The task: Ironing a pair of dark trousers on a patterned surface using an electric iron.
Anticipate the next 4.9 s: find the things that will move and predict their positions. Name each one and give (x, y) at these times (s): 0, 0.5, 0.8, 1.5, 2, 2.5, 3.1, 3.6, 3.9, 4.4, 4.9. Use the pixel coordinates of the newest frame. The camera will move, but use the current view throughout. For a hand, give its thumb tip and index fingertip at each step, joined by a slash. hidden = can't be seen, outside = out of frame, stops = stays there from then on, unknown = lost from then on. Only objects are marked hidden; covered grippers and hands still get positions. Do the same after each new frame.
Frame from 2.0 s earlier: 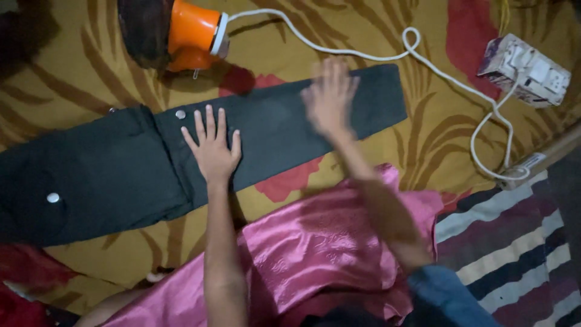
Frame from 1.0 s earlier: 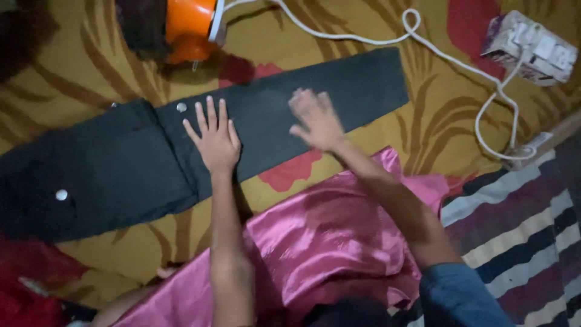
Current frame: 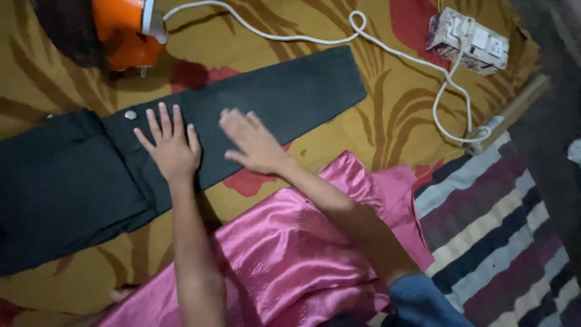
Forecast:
orange and white electric iron: (107, 32) (107, 32) (107, 32) (107, 32) (107, 32) (107, 32) (107, 32) (107, 32) (107, 32) (107, 32) (83, 19)
left hand: (191, 125)/(176, 106) (191, 158)/(172, 140) (181, 161)/(161, 148) (196, 167)/(161, 149) (193, 164)/(161, 148) (194, 165)/(161, 149) (193, 164)/(160, 149) (195, 164)/(162, 148) stops
right hand: (227, 156)/(223, 120) (226, 123)/(237, 90) (226, 135)/(232, 104) (234, 121)/(240, 96) (216, 144)/(212, 116) (204, 158)/(191, 134) (207, 146)/(201, 117) (208, 148)/(198, 122) (248, 103)/(261, 79) (195, 115)/(202, 70) (130, 34)/(139, 24)

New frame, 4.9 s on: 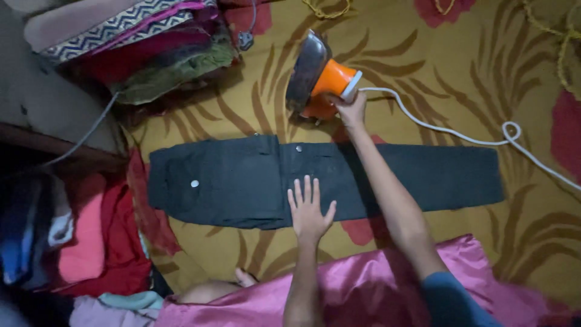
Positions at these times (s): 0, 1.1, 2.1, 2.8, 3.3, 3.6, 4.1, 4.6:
orange and white electric iron: (320, 84) (369, 172) (370, 186) (345, 194) (337, 206) (339, 209) (367, 216) (369, 209)
left hand: (333, 200)/(314, 176) (326, 198)/(308, 181) (301, 208)/(283, 191) (289, 208)/(272, 190) (291, 205)/(273, 188) (292, 205)/(274, 186) (302, 201)/(273, 187) (305, 200)/(272, 187)
right hand: (328, 94)/(335, 88) (360, 159)/(366, 153) (345, 163)/(371, 155) (329, 186)/(353, 167) (321, 196)/(342, 176) (334, 217)/(348, 188) (355, 209)/(374, 186) (357, 178)/(383, 172)

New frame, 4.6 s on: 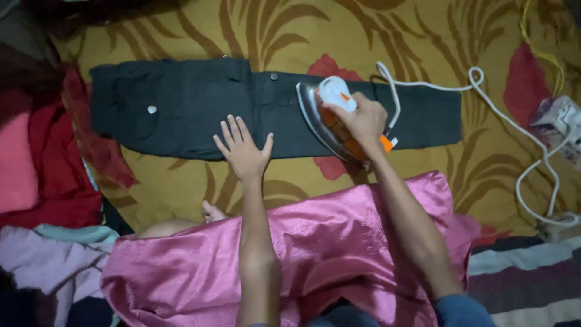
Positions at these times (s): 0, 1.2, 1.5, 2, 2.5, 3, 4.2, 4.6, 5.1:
orange and white electric iron: (342, 123) (313, 120) (305, 96) (315, 140) (306, 106) (307, 113) (316, 95) (323, 140) (329, 96)
right hand: (325, 106)/(349, 103) (304, 97)/(310, 108) (300, 71)/(307, 80) (310, 121)/(317, 123) (302, 81)/(310, 89) (303, 94)/(309, 96) (315, 72)/(319, 81) (320, 118)/(327, 121) (328, 68)/(334, 73)

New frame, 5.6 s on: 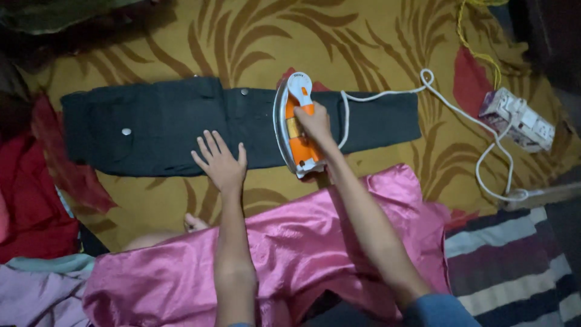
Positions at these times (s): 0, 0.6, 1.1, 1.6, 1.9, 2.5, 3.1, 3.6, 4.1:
orange and white electric iron: (299, 126) (304, 116) (308, 113) (313, 145) (309, 121) (312, 100) (327, 135) (321, 90) (326, 112)
left hand: (239, 145)/(212, 132) (277, 145)/(266, 127) (270, 142)/(262, 124) (274, 145)/(264, 126) (275, 145)/(264, 126) (277, 144)/(267, 123) (280, 144)/(269, 124) (295, 136)/(278, 115) (298, 137)/(291, 115)
right hand: (297, 108)/(300, 116) (303, 96)/(304, 107) (307, 94)/(309, 104) (309, 126)/(312, 130) (308, 101)/(310, 108) (310, 82)/(311, 86) (324, 120)/(338, 123) (322, 69)/(337, 73) (330, 96)/(345, 98)

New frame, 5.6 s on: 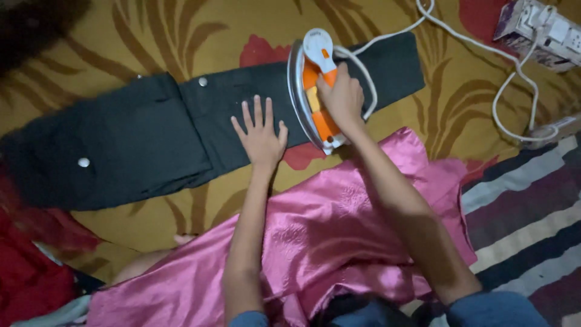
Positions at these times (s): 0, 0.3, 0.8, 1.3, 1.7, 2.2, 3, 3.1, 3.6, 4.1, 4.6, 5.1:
orange and white electric iron: (319, 94) (324, 123) (325, 70) (336, 71) (348, 112) (345, 82) (359, 96) (360, 105) (353, 89) (357, 60) (372, 102) (373, 74)
left hand: (281, 125)/(267, 101) (281, 126)/(267, 101) (282, 126)/(268, 101) (283, 126)/(270, 102) (286, 128)/(274, 104) (285, 126)/(271, 103) (286, 128)/(272, 104) (286, 128)/(272, 104) (313, 143)/(305, 117) (315, 143)/(307, 116) stops
right hand: (319, 74)/(335, 71) (327, 108)/(343, 108) (325, 49)/(342, 49) (339, 50)/(357, 47) (350, 94)/(367, 93) (347, 58)/(364, 61) (362, 75)/(379, 75) (364, 87)/(382, 87) (357, 66)/(373, 70) (363, 34)/(379, 34) (378, 84)/(394, 84) (379, 50)/(395, 51)

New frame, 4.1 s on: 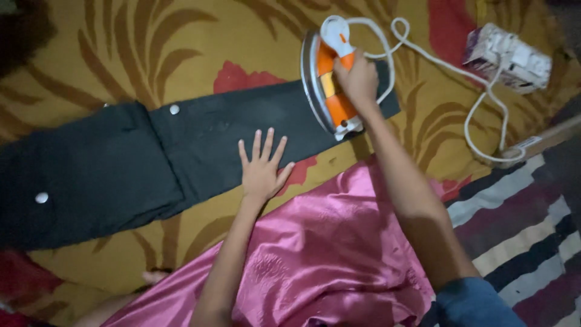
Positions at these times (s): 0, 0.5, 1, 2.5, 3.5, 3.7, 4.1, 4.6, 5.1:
orange and white electric iron: (333, 80) (349, 122) (349, 94) (360, 97) (353, 129) (351, 119) (340, 86) (340, 100) (347, 125)
right hand: (338, 55)/(354, 55) (354, 105)/(371, 104) (354, 71)/(371, 71) (365, 79)/(381, 81) (355, 112)/(369, 115) (352, 102)/(366, 105) (343, 65)/(353, 69) (345, 83)/(358, 82) (347, 113)/(362, 112)

